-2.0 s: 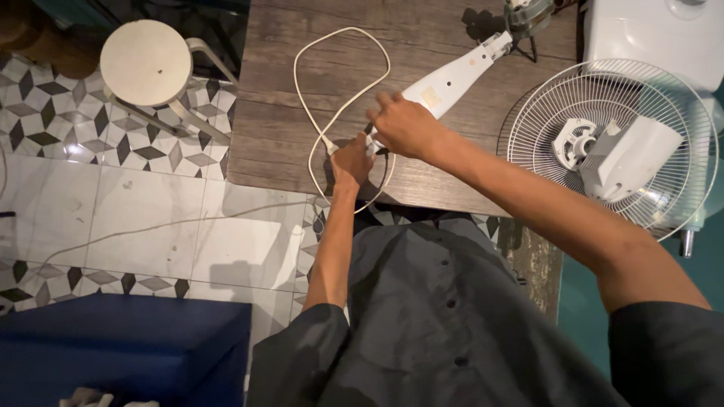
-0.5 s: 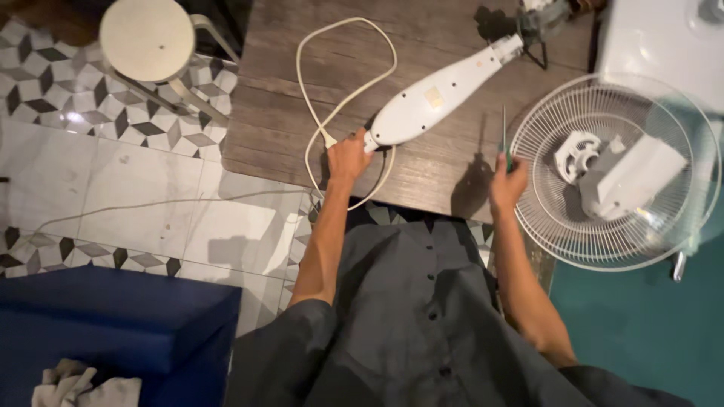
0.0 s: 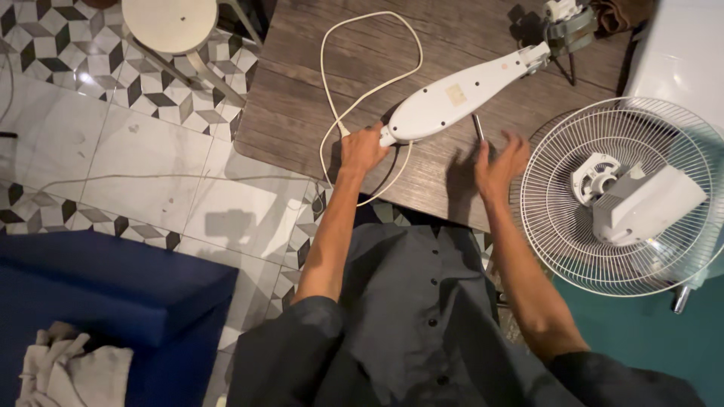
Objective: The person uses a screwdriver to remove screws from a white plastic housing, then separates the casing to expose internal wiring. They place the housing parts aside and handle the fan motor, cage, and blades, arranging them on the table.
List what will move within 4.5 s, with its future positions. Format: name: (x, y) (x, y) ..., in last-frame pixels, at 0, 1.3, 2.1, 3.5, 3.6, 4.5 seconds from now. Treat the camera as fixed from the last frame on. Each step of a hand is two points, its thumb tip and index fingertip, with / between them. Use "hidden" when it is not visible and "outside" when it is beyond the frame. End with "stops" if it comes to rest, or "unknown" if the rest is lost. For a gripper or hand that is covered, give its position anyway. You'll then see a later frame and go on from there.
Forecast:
green-handled screwdriver: (481, 136) (488, 154) stops
long white plastic housing cover: (455, 96) (465, 77) (463, 72) (458, 76) (459, 74) (447, 88)
white fan neck housing with motor and cord: (466, 99) (479, 84) (485, 73) (484, 70) (485, 71) (443, 116)
right hand: (481, 145)/(504, 131) (420, 135)/(391, 104) (441, 127)/(399, 84) (441, 122)/(404, 84) (443, 121)/(404, 85) (457, 121)/(428, 65)

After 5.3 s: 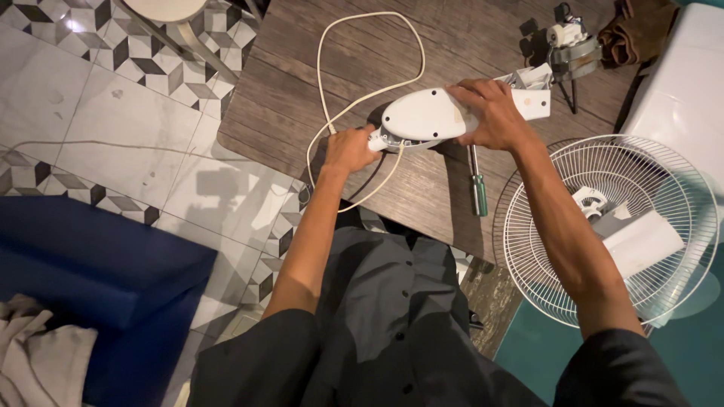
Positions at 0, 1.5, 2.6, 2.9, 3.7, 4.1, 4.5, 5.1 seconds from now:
green-handled screwdriver: (477, 183) (477, 183) (472, 183) (480, 192) (512, 164) (484, 149) (471, 141) (458, 136)
long white plastic housing cover: (455, 113) (448, 91) (455, 105) (460, 119) (461, 124) (459, 121) (458, 118) (476, 108)
white fan neck housing with motor and cord: (436, 141) (456, 112) (477, 118) (483, 130) (490, 138) (499, 126) (514, 119) (523, 114)
left hand: (378, 155)/(373, 131) (429, 115)/(424, 84) (427, 153)/(425, 97) (430, 165)/(437, 113) (427, 167)/(435, 120) (424, 167)/(433, 119) (426, 166)/(435, 117) (432, 168)/(435, 117)
right hand: (464, 145)/(452, 89) (457, 110)/(460, 67) (464, 198)/(486, 181) (477, 206)/(488, 198) (515, 170)/(548, 154) (479, 155)/(505, 134) (465, 154)/(479, 127) (454, 144)/(458, 123)

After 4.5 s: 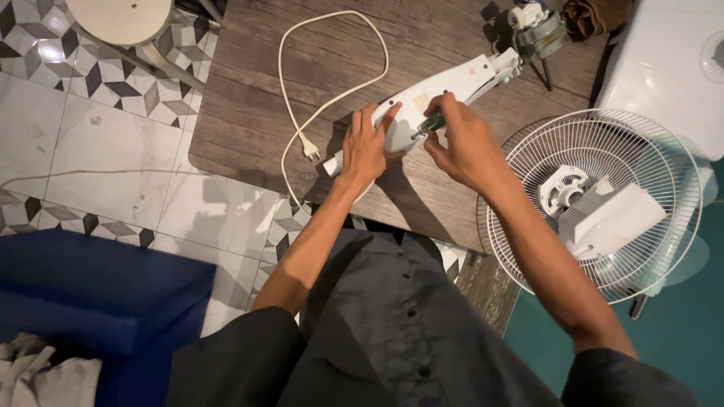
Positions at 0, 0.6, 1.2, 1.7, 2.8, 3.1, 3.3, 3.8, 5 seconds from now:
green-handled screwdriver: (431, 123) (418, 121) (417, 119) (414, 121) (404, 115) (401, 111) (395, 92) (504, 23) (464, 172)
long white plastic housing cover: (423, 101) (440, 88) (425, 121) (424, 120) (421, 115) (418, 112) (421, 94) (419, 81) (423, 72)
white fan neck housing with motor and cord: (473, 95) (481, 89) (437, 135) (435, 137) (433, 138) (433, 140) (518, 89) stops
left hand: (400, 153)/(399, 103) (406, 155)/(400, 103) (405, 151)/(398, 104) (410, 151)/(398, 105) (406, 153)/(393, 107) (408, 148)/(390, 105) (401, 135)/(385, 87) (390, 137)/(363, 81) (369, 94)/(398, 103)
right hand: (427, 137)/(436, 108) (416, 129)/(416, 107) (422, 101)/(423, 91) (417, 100)/(416, 88) (397, 85)/(392, 79) (389, 82)/(383, 80) (385, 63)/(365, 51) (555, 19)/(562, 11) (464, 197)/(476, 187)

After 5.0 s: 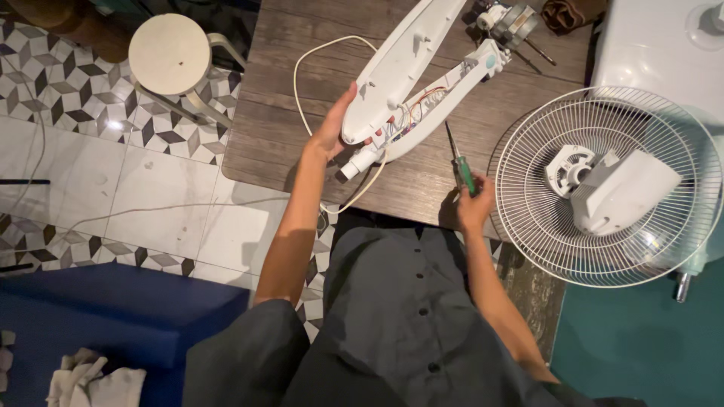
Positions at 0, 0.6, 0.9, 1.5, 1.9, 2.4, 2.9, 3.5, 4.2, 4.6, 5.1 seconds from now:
green-handled screwdriver: (460, 162) (463, 165) (463, 168) (447, 175) stops
long white plastic housing cover: (398, 62) (463, 35) (470, 35) (487, 32) (504, 16) outside outside (516, 62) (470, 88) (453, 97) (403, 68)
left hand: (354, 84)/(383, 94) (428, 68)/(450, 77) (444, 71)/(462, 77) (470, 70)/(475, 60) (486, 60)/(484, 46) (495, 37)/(490, 24) (485, 23)/(479, 5) (474, 77)/(500, 101) (435, 115)/(434, 115) (434, 129)/(434, 110) (392, 107)/(387, 78)
right hand: (464, 187)/(474, 175) (468, 184)/(481, 168) (472, 183)/(484, 167) (492, 119)/(496, 109) (493, 103)/(495, 96) (492, 83)/(491, 81) (499, 88)/(494, 89) (517, 118)/(506, 113) (461, 136)/(461, 127) (440, 142)/(439, 134) (461, 117)/(466, 109)

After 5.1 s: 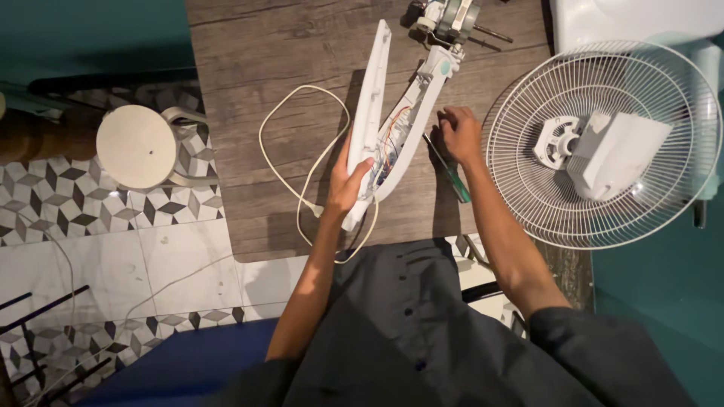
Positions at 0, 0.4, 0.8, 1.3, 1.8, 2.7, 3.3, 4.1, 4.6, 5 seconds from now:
long white plastic housing cover: (368, 113) (361, 102) (373, 89) (396, 120) (396, 127) (400, 128) (377, 137) (324, 138) (327, 74) outside
left hand: (371, 160)/(355, 127) (362, 161)/(349, 124) (361, 159)/(352, 113) (375, 176)/(370, 130) (373, 179)/(365, 131) (366, 173)/(353, 138) (338, 187)/(290, 149) (306, 195)/(250, 158) (295, 126)/(264, 72) (313, 15)/outside
right hand: (445, 121)/(447, 109) (434, 115)/(430, 105) (441, 112)/(440, 106) (451, 88)/(451, 78) (420, 107)/(414, 96) (462, 91)/(469, 62) (434, 106)/(438, 79) (366, 88)/(367, 72) (383, 38)/(384, 26) outside

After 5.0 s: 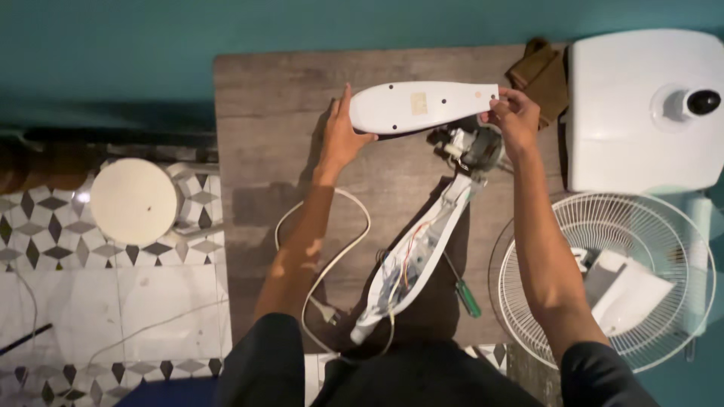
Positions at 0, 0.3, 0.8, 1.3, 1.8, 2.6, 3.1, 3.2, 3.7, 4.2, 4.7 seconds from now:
long white plastic housing cover: (422, 105) (427, 72) (427, 67) (421, 76) stops
white cup-shaped motor cover: (624, 292) (624, 292) (624, 292) (624, 292) (624, 292) (624, 292) (588, 300) (585, 300) (630, 331) (621, 327) (578, 284)
round white slotted plastic plate: (580, 261) (580, 261) (580, 261) (580, 261) (580, 261) (580, 261) (544, 282) (543, 283) (542, 280) (540, 277) (577, 250)
left hand: (376, 140)/(345, 82) (385, 99)/(359, 52) (388, 91)/(366, 47) (381, 103)/(351, 61) (433, 201)/(412, 171) (512, 304)/(513, 272) (558, 310)/(550, 280) (560, 314)/(553, 283) (535, 288)/(528, 264) (531, 281)/(530, 273) (566, 283)/(558, 268)
right hand: (494, 99)/(494, 89) (493, 76)/(493, 66) (490, 69)/(488, 62) (519, 81)/(521, 72) (536, 272)/(531, 261) (606, 357)/(629, 357) (575, 340)/(653, 337) (573, 336)/(659, 340) (619, 373)/(698, 380) (608, 374)/(664, 368) (578, 349)/(648, 330)

